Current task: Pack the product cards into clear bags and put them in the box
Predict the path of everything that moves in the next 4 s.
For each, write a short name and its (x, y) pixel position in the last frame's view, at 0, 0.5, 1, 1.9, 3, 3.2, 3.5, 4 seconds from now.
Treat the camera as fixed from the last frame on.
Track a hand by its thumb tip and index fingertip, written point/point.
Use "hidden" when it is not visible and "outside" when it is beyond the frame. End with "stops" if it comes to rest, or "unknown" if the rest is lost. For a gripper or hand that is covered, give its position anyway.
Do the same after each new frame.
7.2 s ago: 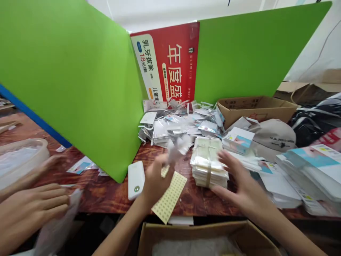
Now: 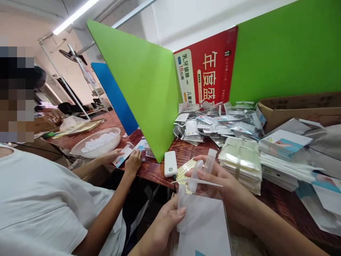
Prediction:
product card in clear bag: (204, 228) (192, 218) (188, 227) (196, 230) (182, 232) (192, 226) (191, 196) (192, 209)
small translucent plastic tubes: (202, 171) (202, 197) (189, 199) (194, 206) hidden hidden hidden hidden
left hand: (187, 207)/(197, 195) (191, 229)/(202, 195) (185, 203)/(198, 201) (185, 187)/(198, 192) (192, 195)/(201, 213) (193, 220)/(189, 186) (191, 213)/(195, 189) (188, 208)/(194, 195)
right hand: (197, 169)/(195, 161) (193, 208)/(189, 203) (198, 190)/(204, 196) (218, 187)/(196, 184) outside/(186, 228) (204, 242)/(188, 209) (204, 208)/(198, 190) (199, 200)/(191, 192)

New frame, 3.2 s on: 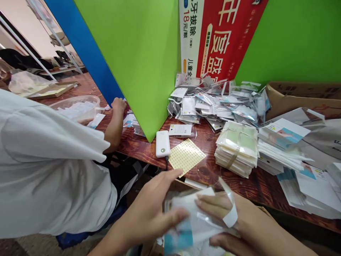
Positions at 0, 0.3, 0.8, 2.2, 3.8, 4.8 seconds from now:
product card in clear bag: (192, 220) (190, 186) (192, 202) (196, 245) hidden hidden
product card in clear bag: hidden hidden hidden hidden (208, 146) (208, 211)
left hand: (191, 211)/(188, 174) (188, 202)/(192, 176) (186, 199)/(193, 184) (185, 211)/(188, 201) (205, 143)/(204, 142) (189, 191)/(205, 183)
right hand: (205, 239)/(188, 204) (206, 202)/(203, 185) (203, 195)/(194, 186) (213, 215)/(205, 203) (336, 240)/outside (228, 245)/(216, 228)

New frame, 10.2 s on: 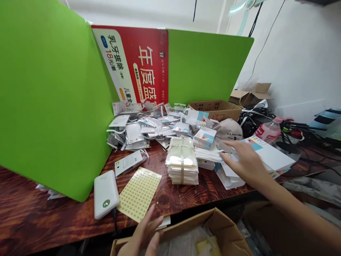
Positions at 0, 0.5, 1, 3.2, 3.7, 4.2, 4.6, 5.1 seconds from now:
product card in clear bag: (197, 118) (195, 118) (207, 121) outside outside outside outside outside
small translucent plastic tube: hidden hidden hidden hidden (139, 234) outside hidden hidden
right hand: (220, 150)/(222, 141) (202, 113)/(202, 114) (214, 123)/(212, 124) (134, 154)/(137, 149) (136, 233)/(136, 211) outside/(152, 255) outside unknown

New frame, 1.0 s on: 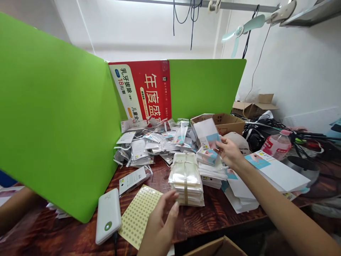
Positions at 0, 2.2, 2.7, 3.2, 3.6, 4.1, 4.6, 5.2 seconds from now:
product card in clear bag: (208, 137) outside outside outside outside outside outside outside
left hand: (178, 201)/(176, 192) outside outside outside outside unknown
right hand: (215, 138)/(213, 138) (138, 171)/(141, 166) outside/(136, 236) outside outside unknown

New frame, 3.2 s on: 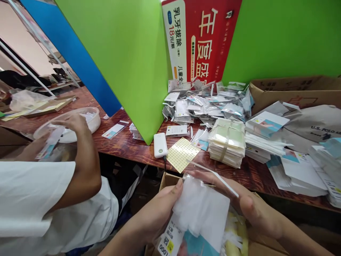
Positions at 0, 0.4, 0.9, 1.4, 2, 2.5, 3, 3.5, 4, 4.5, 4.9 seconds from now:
product card in clear bag: (197, 219) (192, 219) (193, 207) (194, 196) (189, 210) (165, 199) (194, 222) (200, 206) hidden hidden hidden
left hand: (187, 180)/(198, 195) (200, 185)/(206, 205) unknown
right hand: (245, 200)/(198, 176) outside/(201, 204) unknown

